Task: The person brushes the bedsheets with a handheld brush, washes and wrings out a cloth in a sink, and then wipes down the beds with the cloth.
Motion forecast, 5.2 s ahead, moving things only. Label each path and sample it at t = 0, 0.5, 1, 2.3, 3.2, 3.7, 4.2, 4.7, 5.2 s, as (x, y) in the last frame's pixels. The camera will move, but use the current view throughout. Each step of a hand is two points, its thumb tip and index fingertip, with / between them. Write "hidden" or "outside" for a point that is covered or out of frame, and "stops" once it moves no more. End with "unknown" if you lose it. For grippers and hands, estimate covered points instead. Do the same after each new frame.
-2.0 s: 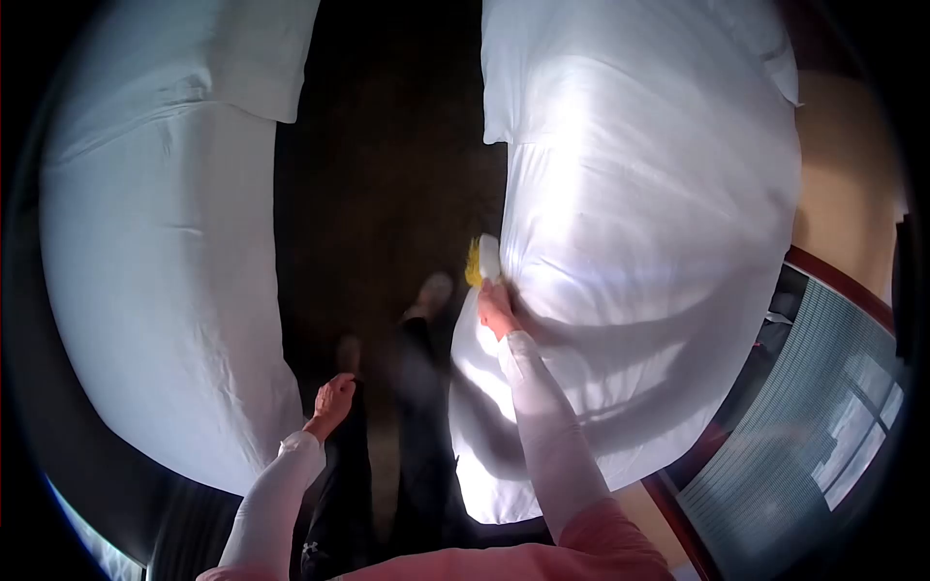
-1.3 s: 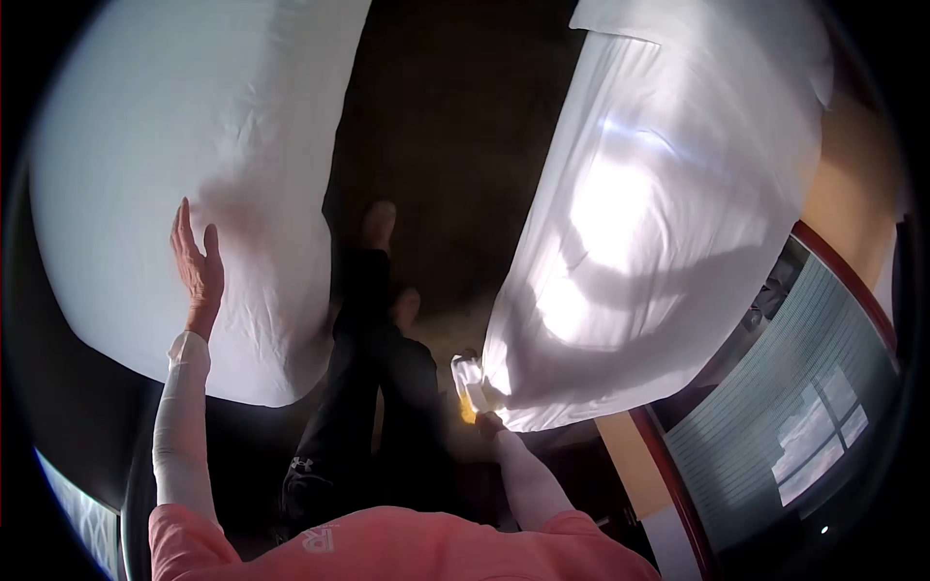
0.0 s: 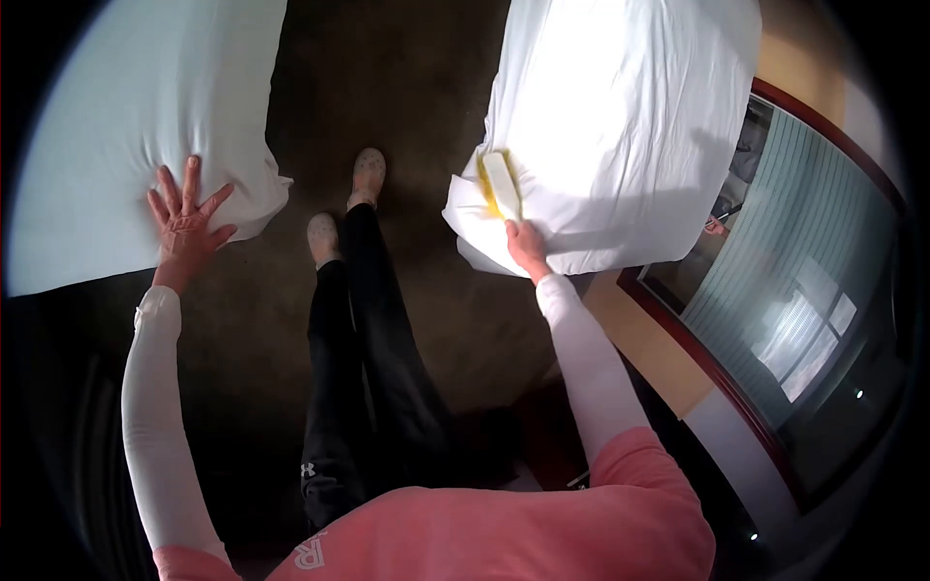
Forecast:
white hand brush with yellow bristles: (500, 187) (543, 324) (567, 192) (676, 222) (706, 162) (728, 163) (742, 144) (739, 114) (738, 146)
left hand: (224, 228)/(228, 182) (228, 232)/(222, 193) (421, 273)/(440, 231) (558, 275)/(574, 224) (666, 209)/(664, 190) (678, 216)/(689, 181) (650, 213)/(656, 180) (634, 209)/(636, 178) (637, 210)/(641, 177)
right hand: (507, 215)/(517, 227) (549, 367)/(555, 370) (591, 235)/(592, 232) (656, 261)/(657, 263) (695, 198)/(695, 196) (714, 193)/(715, 196) (731, 155)/(728, 158) (729, 119)/(721, 120) (724, 160)/(715, 157)

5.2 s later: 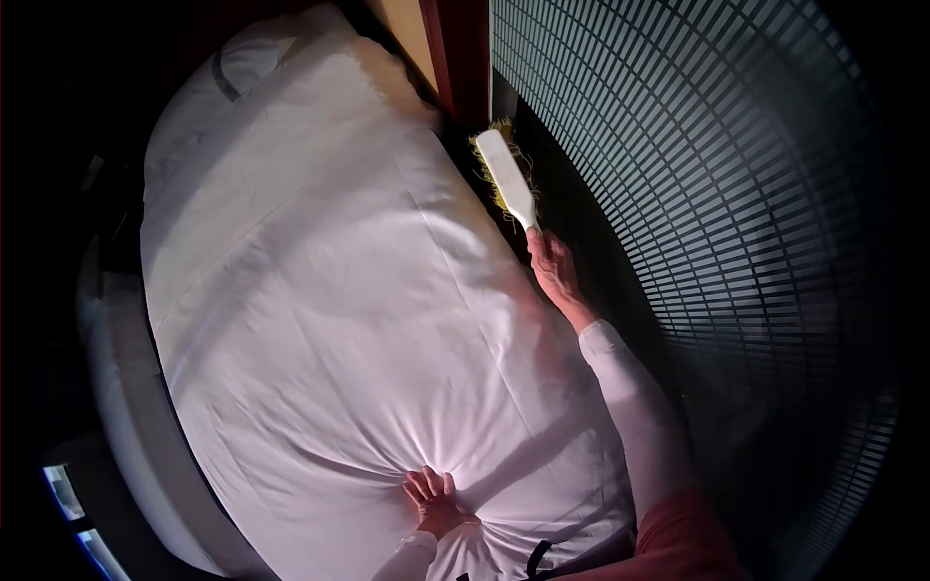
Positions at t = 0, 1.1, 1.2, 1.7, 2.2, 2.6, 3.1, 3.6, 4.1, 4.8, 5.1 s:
white hand brush with yellow bristles: (506, 176) (399, 101) (445, 139) (569, 375) (627, 521) outside outside outside outside outside outside
left hand: (477, 519)/(444, 474) (468, 422)/(438, 383) (468, 429)/(440, 391) (468, 420)/(440, 387) (521, 478)/(521, 454) outside (624, 570)/(628, 561) outside outside outside outside
right hand: (526, 243)/(531, 254) (443, 181)/(457, 172) (454, 177)/(466, 180) (558, 370)/(556, 371) (623, 539)/(625, 535) outside outside outside outside outside outside

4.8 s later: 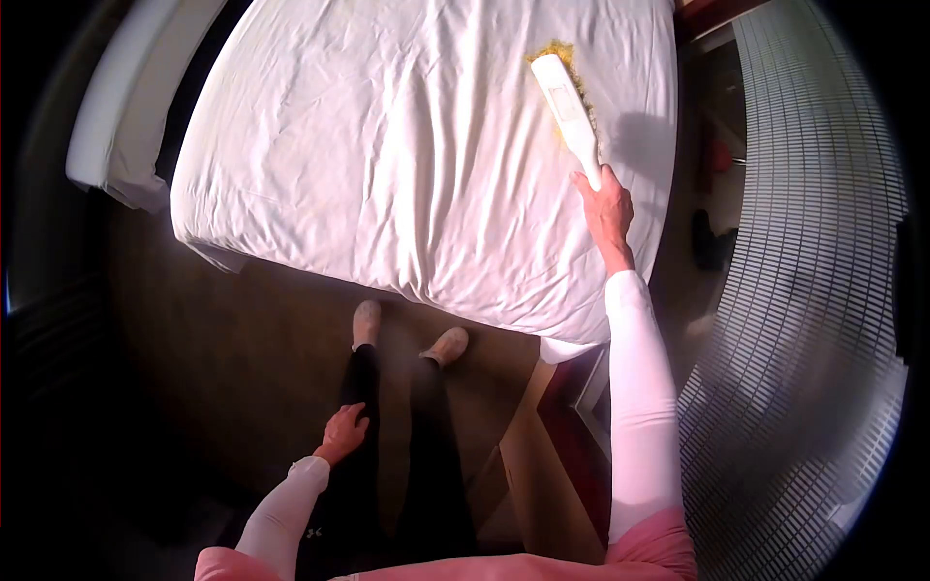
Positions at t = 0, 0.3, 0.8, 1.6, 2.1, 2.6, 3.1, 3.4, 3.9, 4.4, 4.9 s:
white hand brush with yellow bristles: (564, 109) (310, 262) (412, 122) (298, 94) (282, 333) (324, 328) (487, 369) (416, 394) (243, 350) (137, 390) (132, 460)
left hand: (366, 420)/(362, 405) (379, 456)/(371, 441) (379, 500)/(362, 484) (368, 481)/(357, 470) (365, 466)/(357, 459) (370, 473)/(364, 465) (367, 481)/(360, 470) (348, 504)/(348, 492) (255, 510)/(261, 493) (235, 539)/(245, 526) (230, 526)/(233, 524)
right hand: (572, 179)/(593, 190) (362, 294)/(379, 291) (401, 144)/(402, 165) (306, 121)/(321, 145) (284, 323)/(292, 306) (340, 338)/(352, 331) (500, 380)/(513, 367) (450, 438)/(473, 427) (273, 383)/(297, 367) (148, 402)/(150, 392) (141, 465)/(140, 455)

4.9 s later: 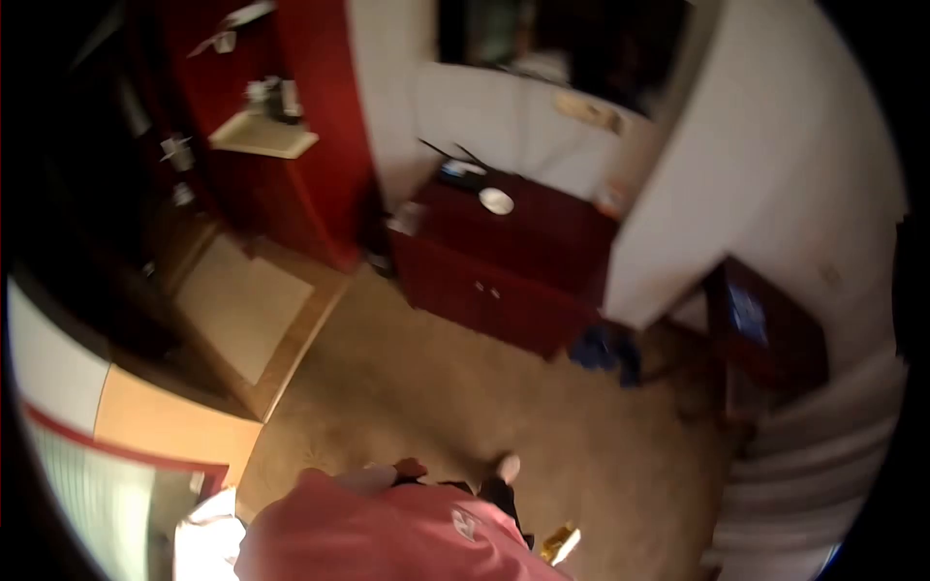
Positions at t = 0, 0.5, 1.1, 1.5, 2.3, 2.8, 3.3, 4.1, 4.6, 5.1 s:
white hand brush with yellow bristles: (561, 545) (559, 266) hidden hidden hidden hidden hidden hidden hidden hidden
left hand: (422, 476)/(421, 474) (389, 435)/(391, 435) (504, 467)/(509, 466) (571, 486)/(575, 482) outside outside outside unknown
right hand: (537, 547)/(534, 553) (558, 287)/(557, 294) (455, 287)/(453, 288) (454, 352)/(456, 354) (455, 534)/(460, 534) outside outside unknown

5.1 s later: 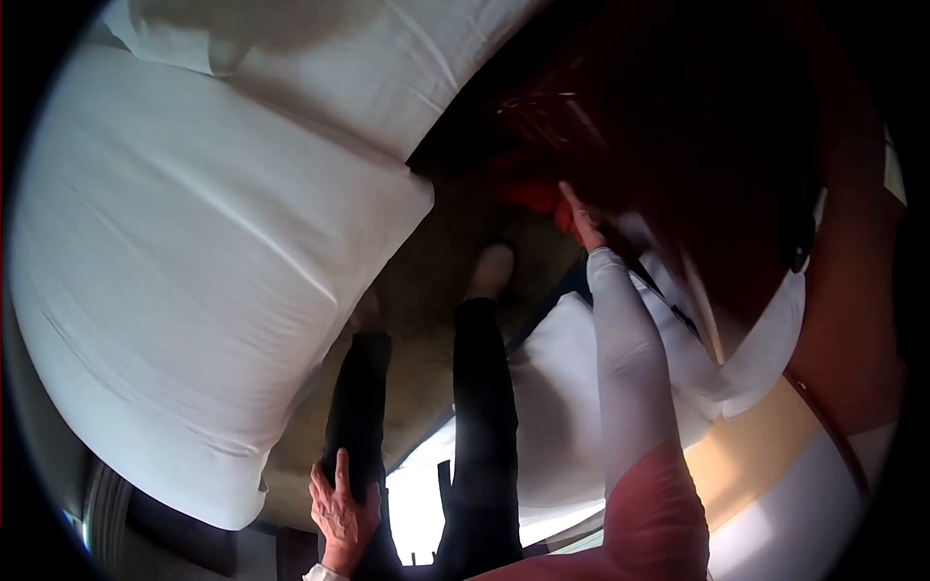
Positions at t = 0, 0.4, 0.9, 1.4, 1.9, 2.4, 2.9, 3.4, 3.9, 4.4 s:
red cloth: (541, 198) (481, 228) (738, 572) (734, 114) (747, 386) hidden (814, 160) (733, 334) (725, 440) hidden
black tray with remote controls: (754, 139) (754, 139) (754, 139) (754, 139) (767, 140) (686, 216) (704, 204) (787, 144) (825, 127) (825, 127)
left hand: (372, 491)/(338, 453) (387, 497)/(355, 462) (394, 500)/(375, 477) unknown
right hand: (592, 206)/(578, 181) (484, 222)/(494, 194) unknown

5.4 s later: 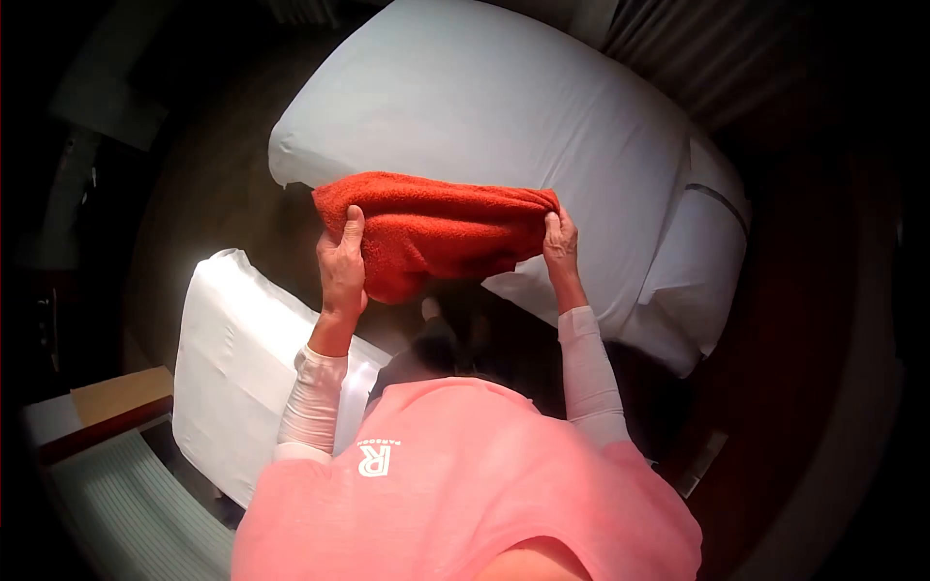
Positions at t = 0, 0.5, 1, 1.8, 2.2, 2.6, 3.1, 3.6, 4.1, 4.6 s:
red cloth: (433, 229) (373, 203) (227, 100) (202, 131) (195, 122) (80, 234) (71, 281) (62, 393) (81, 495) (87, 510)
left hand: (375, 199)/(389, 193) (276, 220)/(282, 224) (187, 113)/(185, 110) (93, 224)/(94, 228) (68, 238)/(69, 239) (55, 294)/(56, 295) (36, 380)/(35, 382) unknown
right hand: (564, 212)/(555, 212) (413, 173)/(406, 174) (265, 87)/(265, 89) (196, 131)/(204, 128) (186, 140)/(195, 136) (80, 236)/(85, 228) (73, 300)/(76, 295) (66, 377)/(69, 375) (78, 490)/(83, 496) (87, 510)/(90, 515)

